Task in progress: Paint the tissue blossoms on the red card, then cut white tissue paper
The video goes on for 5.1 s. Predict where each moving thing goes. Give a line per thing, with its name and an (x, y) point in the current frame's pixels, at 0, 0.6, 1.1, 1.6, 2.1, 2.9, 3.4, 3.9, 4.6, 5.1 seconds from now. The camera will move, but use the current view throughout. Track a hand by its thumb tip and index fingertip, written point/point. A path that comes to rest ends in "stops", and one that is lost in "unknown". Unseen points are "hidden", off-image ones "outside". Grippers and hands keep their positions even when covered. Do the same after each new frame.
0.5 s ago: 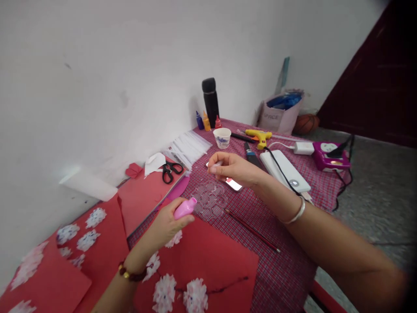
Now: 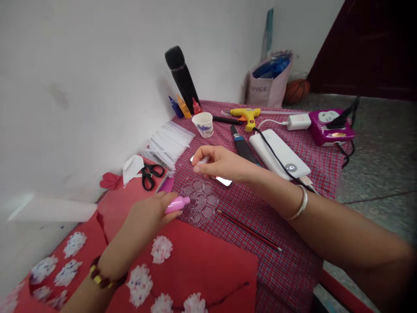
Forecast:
pink paint bottle: (176, 205) (178, 206) (179, 207) (177, 206) (160, 209) (175, 218) (159, 233) (145, 246) (125, 275) (132, 245)
translucent whitish nozzle cap: (203, 161) (205, 160) (206, 159) (206, 158) (200, 163) (181, 207) (159, 219) (121, 248) (81, 285) (92, 249)
left hand: (178, 209)/(180, 201) (181, 209)/(175, 205) (183, 208)/(175, 210) (183, 210)/(175, 211) (176, 214)/(170, 212) (177, 220)/(178, 220) (158, 235)/(158, 240) (152, 245)/(156, 229) (145, 295)/(142, 288) (143, 246)/(145, 234)
right hand: (193, 171)/(197, 167) (194, 169)/(198, 166) (194, 167)/(199, 164) (195, 167)/(199, 164) (197, 172)/(194, 165) (183, 217)/(173, 214) (137, 230)/(169, 224) (108, 274)/(135, 249) (54, 312)/(98, 267) (78, 283)/(103, 246)

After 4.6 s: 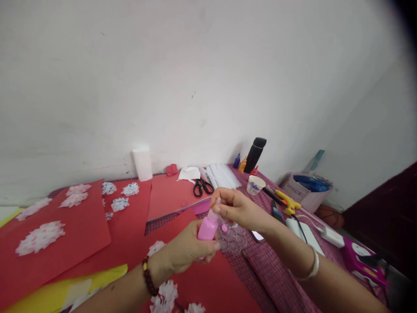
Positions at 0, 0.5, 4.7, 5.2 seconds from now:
pink paint bottle: (208, 228) (207, 218) (241, 169) (241, 169)
translucent whitish nozzle cap: (214, 210) (212, 200) hidden hidden
left hand: (220, 247)/(212, 244) (215, 222)/(217, 217) unknown
right hand: (211, 211)/(215, 210) (206, 209)/(207, 203) (240, 154)/(238, 154) (240, 156)/(237, 156)

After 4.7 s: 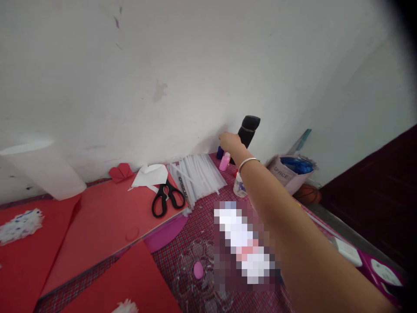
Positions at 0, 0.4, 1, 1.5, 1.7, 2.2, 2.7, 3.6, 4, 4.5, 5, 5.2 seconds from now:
blue paint bottle: (220, 153) (219, 153) (194, 180) outside outside outside outside outside outside outside (145, 298) (148, 291)
blue nozzle cap: hidden hidden (202, 163) (126, 299) hidden hidden hidden hidden hidden (237, 271) (225, 259) (227, 258)
right hand: (223, 141)/(221, 142) (222, 143)/(219, 143) (209, 157)/(202, 159) unknown

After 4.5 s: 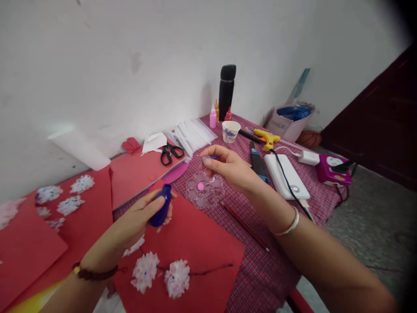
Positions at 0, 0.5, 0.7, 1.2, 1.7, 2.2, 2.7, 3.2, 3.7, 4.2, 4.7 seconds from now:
blue paint bottle: (160, 207) (170, 197) (172, 195) (186, 207) (197, 199) (190, 196) (191, 195) (196, 193) stops
blue nozzle cap: (210, 158) (210, 167) (211, 166) (214, 164) (218, 159) (218, 160) (219, 160) (217, 161) stops
left hand: (165, 196)/(173, 196) (179, 199)/(177, 194) (180, 200)/(178, 193) (193, 212)/(193, 200) (204, 204)/(202, 195) (196, 198)/(184, 199) (199, 197)/(184, 196) (205, 196)/(192, 196) (202, 195)/(189, 196) (204, 193)/(190, 194) (200, 192)/(191, 190)
right hand: (202, 161)/(202, 158) (204, 171)/(205, 168) (204, 171)/(206, 168) (207, 168)/(207, 165) (211, 162)/(211, 160) (211, 162)/(212, 161) (211, 163)/(211, 163) (210, 163)/(211, 163) (211, 163)/(211, 163) stops

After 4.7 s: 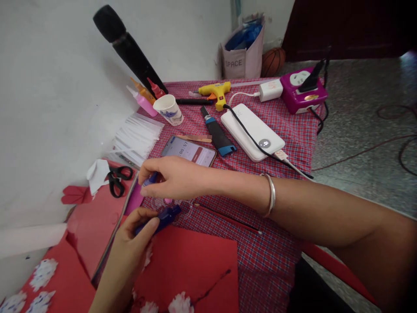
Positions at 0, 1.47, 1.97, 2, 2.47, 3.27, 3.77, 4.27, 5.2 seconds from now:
blue paint bottle: (160, 220) (173, 215) (173, 212) (173, 212) (155, 218) (159, 206) (175, 205) (173, 208) (172, 197)
blue nozzle cap: (150, 180) (152, 174) (151, 174) (152, 174) (152, 174) (142, 189) (148, 196) (127, 219) outside
left hand: (160, 217)/(153, 217) (170, 216)/(165, 212) (173, 210)/(169, 208) (173, 209)/(169, 207) (153, 215)/(144, 210) (133, 216)/(138, 213) (140, 218)/(145, 215) (131, 259)/(104, 255) (94, 307)/outside
right hand: (142, 191)/(142, 189) (143, 185)/(144, 183) (145, 184)/(146, 182) (145, 183)/(146, 181) (145, 183)/(144, 180) (139, 202)/(135, 196) (151, 206)/(138, 202) (105, 240)/(136, 227) outside/(52, 299)

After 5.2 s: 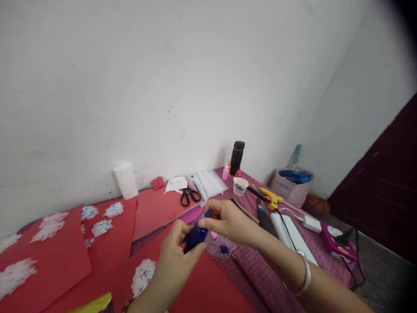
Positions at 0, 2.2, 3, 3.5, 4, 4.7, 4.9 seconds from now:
blue paint bottle: (195, 237) (221, 170) stops
blue nozzle cap: (207, 216) (222, 163) stops
red paint bottle: (238, 173) (238, 173) (237, 163) (194, 209) (211, 241) (202, 260) (207, 259)
right hand: (196, 225)/(206, 223) (233, 157)/(234, 158) (241, 157)/(242, 157) (196, 196)/(199, 197) (203, 229)/(208, 228) (216, 264)/(206, 232) (213, 250)/(216, 246)

